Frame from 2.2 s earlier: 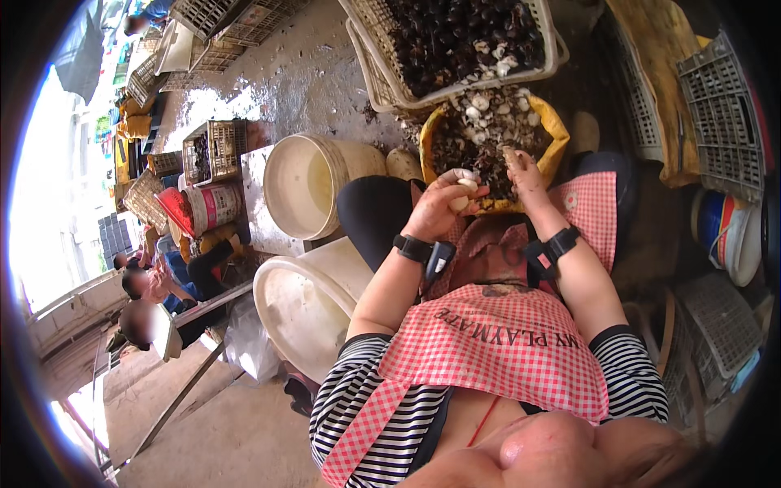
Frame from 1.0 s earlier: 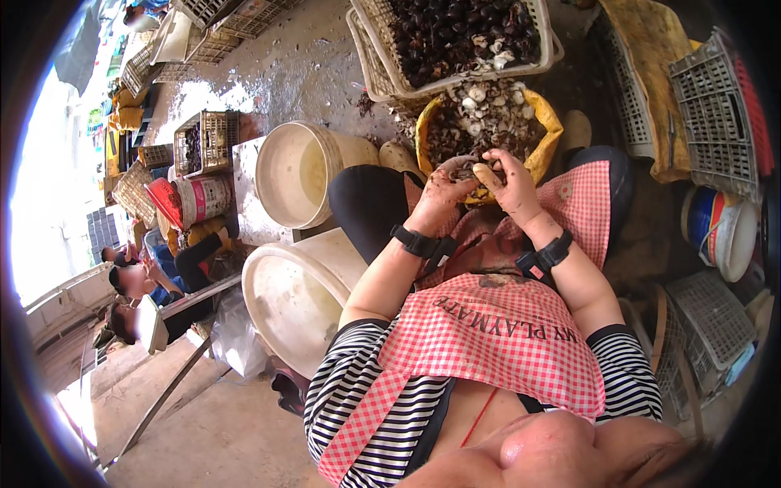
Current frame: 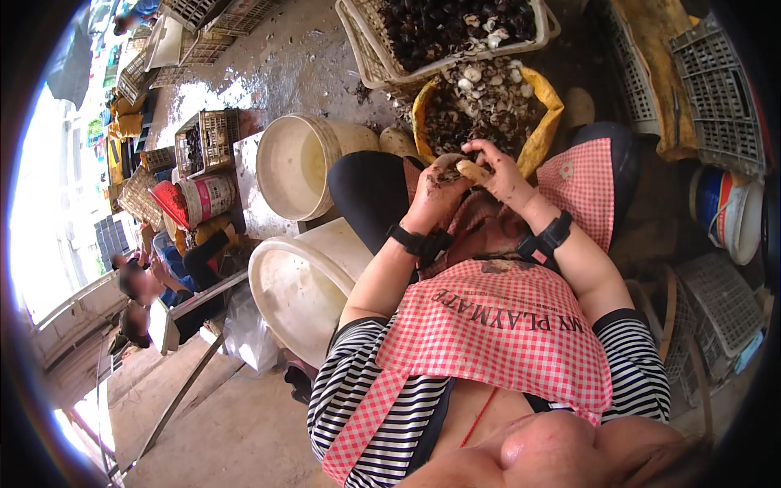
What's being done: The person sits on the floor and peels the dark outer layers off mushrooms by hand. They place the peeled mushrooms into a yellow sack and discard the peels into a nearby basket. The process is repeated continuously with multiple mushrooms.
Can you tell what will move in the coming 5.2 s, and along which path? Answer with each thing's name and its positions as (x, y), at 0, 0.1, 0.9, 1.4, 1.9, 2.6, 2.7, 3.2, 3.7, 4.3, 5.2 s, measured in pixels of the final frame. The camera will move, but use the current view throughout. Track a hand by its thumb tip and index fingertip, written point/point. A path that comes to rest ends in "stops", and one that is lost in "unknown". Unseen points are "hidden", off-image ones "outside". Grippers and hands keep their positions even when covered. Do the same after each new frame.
small peeling knife: (467, 170) (490, 149) (484, 149) (471, 166) (476, 161) (480, 164) (492, 141) (484, 150) (490, 144) (468, 162) (478, 151)
handful of water chestnuts: (449, 174) (457, 171) (451, 170) (457, 180) (464, 178) (473, 163) (475, 150) (465, 154) (457, 162) (449, 163) (456, 171)
left hand: (475, 174)/(470, 157) (469, 183)/(462, 166) (466, 182)/(457, 164) (456, 170)/(465, 170) (466, 172)/(464, 151) (478, 160)/(480, 144) (483, 160)/(478, 142) (478, 168)/(475, 151) (471, 170)/(464, 157) (466, 172)/(458, 157) (456, 172)/(461, 157)
right hand: (463, 170)/(467, 148) (483, 145)/(496, 135) (477, 146)/(485, 138) (466, 159)/(454, 158) (469, 156)/(475, 161) (472, 157)/(477, 163) (487, 132)/(481, 144) (478, 146)/(489, 134) (481, 139)/(486, 135) (462, 162)/(464, 146) (474, 149)/(486, 135)

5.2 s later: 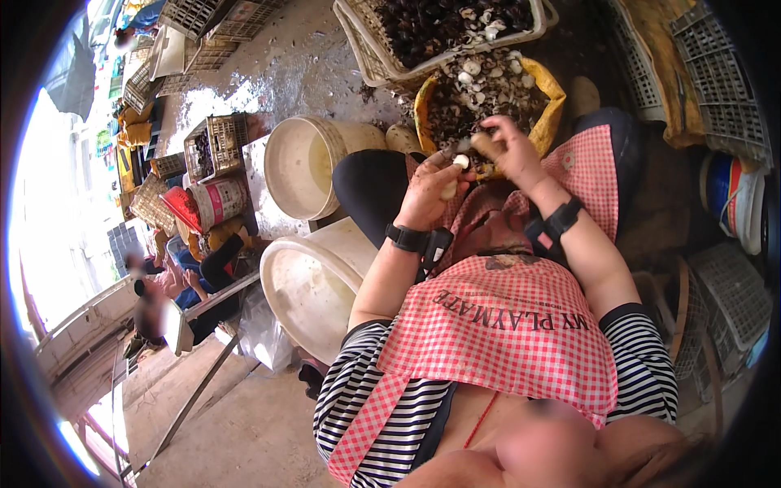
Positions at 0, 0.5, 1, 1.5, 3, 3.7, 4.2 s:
small peeling knife: (481, 144) (469, 160) (474, 157) (487, 143) (473, 162) (490, 146) (492, 145)
left hand: (459, 166)/(463, 150) (458, 164)/(462, 152) (467, 167)/(469, 153) (461, 172)/(464, 157) (464, 173)/(467, 161) stops
right hand: (476, 142)/(488, 128) (466, 159)/(471, 139) (469, 156)/(480, 136) (478, 139)/(481, 134) (470, 159)/(481, 135) (483, 143)/(490, 140) (483, 139)/(488, 143)

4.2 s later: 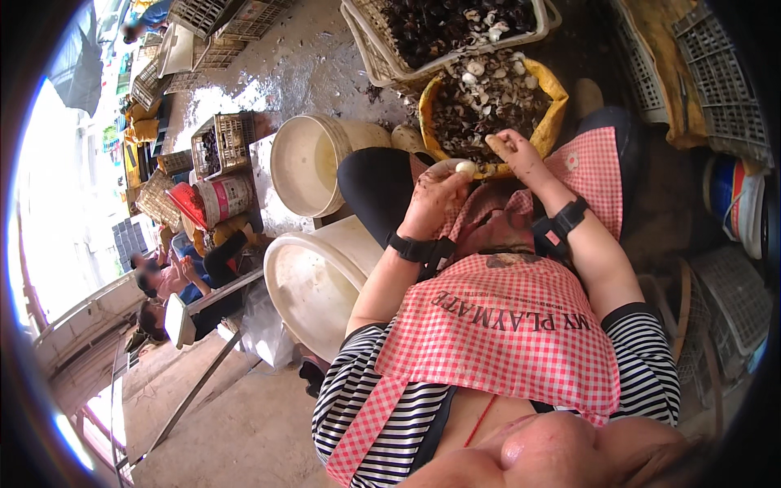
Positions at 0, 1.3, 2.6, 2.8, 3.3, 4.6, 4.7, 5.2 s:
small peeling knife: (494, 144) (475, 157) (490, 144) (474, 161) (482, 153) (510, 100) (516, 75) (528, 42)
left hand: (464, 167)/(468, 163) (463, 165)/(467, 154) (464, 174)/(465, 166) (468, 173)/(468, 166) (472, 176)/(473, 168) (406, 55)/(401, 42) (424, 26)/(415, 14) outside
right hand: (486, 139)/(490, 142) (470, 158)/(480, 147) (478, 147)/(487, 134) (472, 158)/(479, 140) (474, 152)/(482, 141) (506, 94)/(500, 98) (512, 68)/(505, 74) (532, 37)/(518, 44)

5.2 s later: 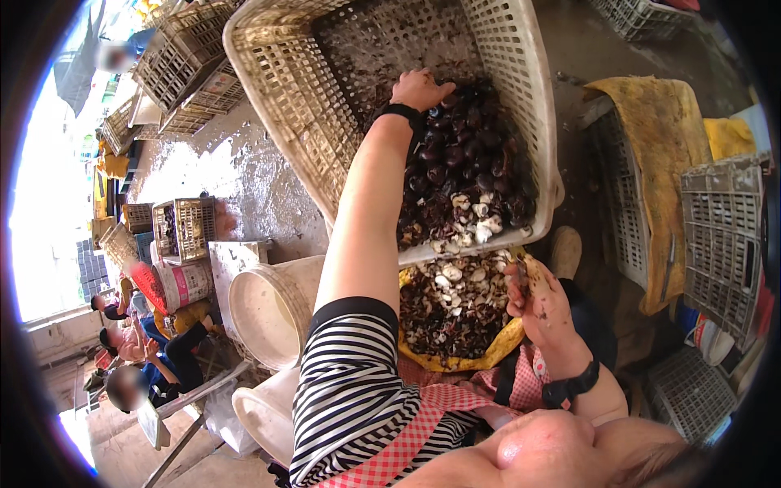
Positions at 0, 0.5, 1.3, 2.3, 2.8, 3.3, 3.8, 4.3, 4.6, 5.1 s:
small peeling knife: (522, 268) (527, 273) (501, 270) (514, 270) (514, 266) (537, 271) (557, 280) (533, 268) (523, 259) (514, 257)
handful of dark peel scraps: hidden hidden hidden (365, 161) (431, 329) hidden hidden hidden hidden hidden
left hand: (453, 90)/(430, 79) (438, 102)/(424, 86) (429, 166)/(420, 147) (372, 166)/(373, 154) (435, 328)/(445, 312) (460, 92)/(454, 82) (475, 104)/(457, 83) (440, 131)/(471, 133) (446, 168)/(457, 137) (448, 238)/(481, 213)
right hand: (529, 267)/(509, 264) (535, 266)/(517, 270) (499, 265)/(486, 262) (510, 266)/(497, 263) (511, 259)/(499, 255) (544, 266)/(532, 262) (567, 266)/(555, 265) (536, 262)/(522, 259) (525, 257)/(510, 253) (513, 255)/(501, 251)

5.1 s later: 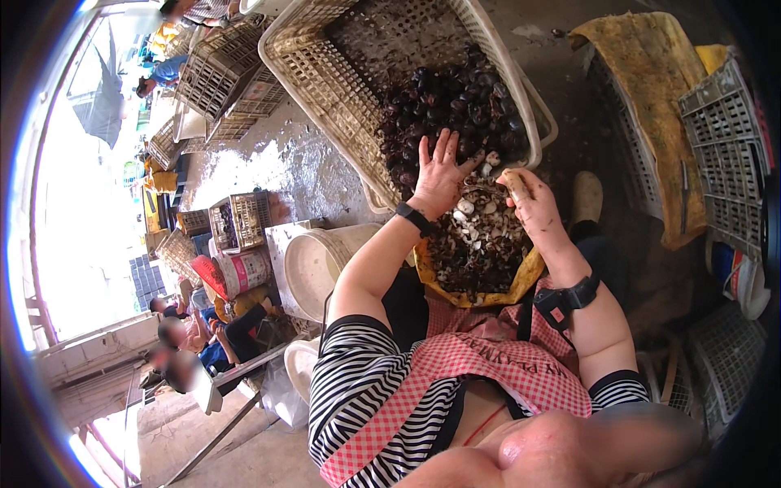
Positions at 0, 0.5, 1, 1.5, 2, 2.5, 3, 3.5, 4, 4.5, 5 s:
small peeling knife: (510, 182) (516, 175) (520, 168) (502, 181) (470, 287) (495, 268) (496, 278) (487, 274) (504, 263) (495, 267) (484, 274)
dark water chestnut: hidden hidden (452, 128) (461, 247) (455, 285) (461, 286) (467, 286) (465, 287) (469, 290) (458, 288) (450, 284)
left hand: (461, 180)/(484, 155) (440, 154)/(440, 131) (457, 142)/(452, 115) (469, 263)/(466, 230) (469, 297)/(466, 272) (471, 298)/(466, 273) (480, 296)/(473, 272) (476, 298)/(469, 276) (478, 300)/(470, 277) (472, 297)/(464, 278) (463, 295)/(450, 270)
right hand: (508, 179)/(499, 179) (515, 169)/(504, 171) (523, 163)/(511, 163) (497, 183)/(493, 179) (465, 289)/(476, 271) (487, 267)/(491, 262) (486, 281)/(490, 268) (478, 277)/(486, 261) (486, 266)/(496, 253) (486, 268)/(495, 255) (477, 275)/(487, 268)

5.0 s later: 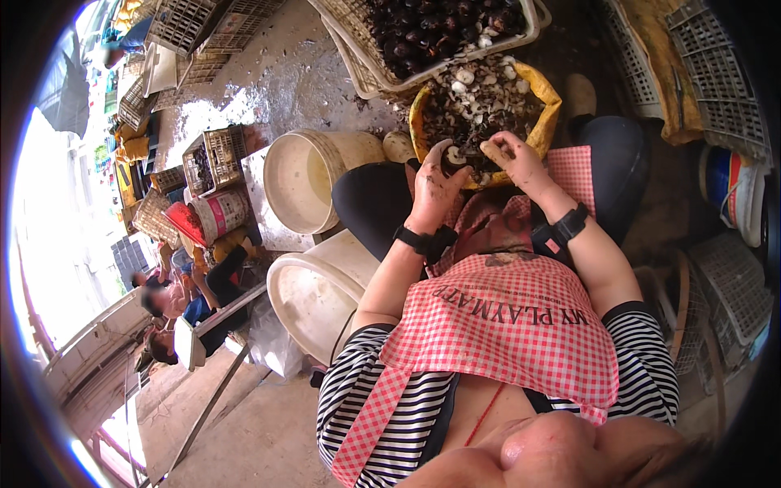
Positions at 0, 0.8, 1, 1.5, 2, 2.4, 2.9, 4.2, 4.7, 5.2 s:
small peeling knife: (489, 150) (490, 155) (490, 156) (492, 155) (489, 156) (484, 163) (501, 145) (473, 158) (485, 140) (477, 152)
dark water chestnut: (454, 157) (456, 156) (456, 158) (460, 162) (478, 163) (475, 166) (482, 164) (458, 161) (464, 159) (456, 153)
left hand: (470, 169)/(453, 143) (468, 168)/(452, 139) (466, 170)/(452, 141) (475, 168)/(464, 150) (474, 157)/(482, 162) (482, 177)/(483, 149) (490, 175)/(484, 150) (479, 171)/(472, 151) (477, 172)/(467, 150) (463, 160)/(458, 143)
right hand: (483, 149)/(491, 146) (485, 156)/(492, 152) (486, 155)/(494, 152) (486, 149)/(486, 160) (484, 148)/(476, 156) (480, 156)/(472, 157) (499, 134)/(490, 153) (474, 147)/(479, 128) (474, 142)/(479, 131) (477, 143)/(480, 137)

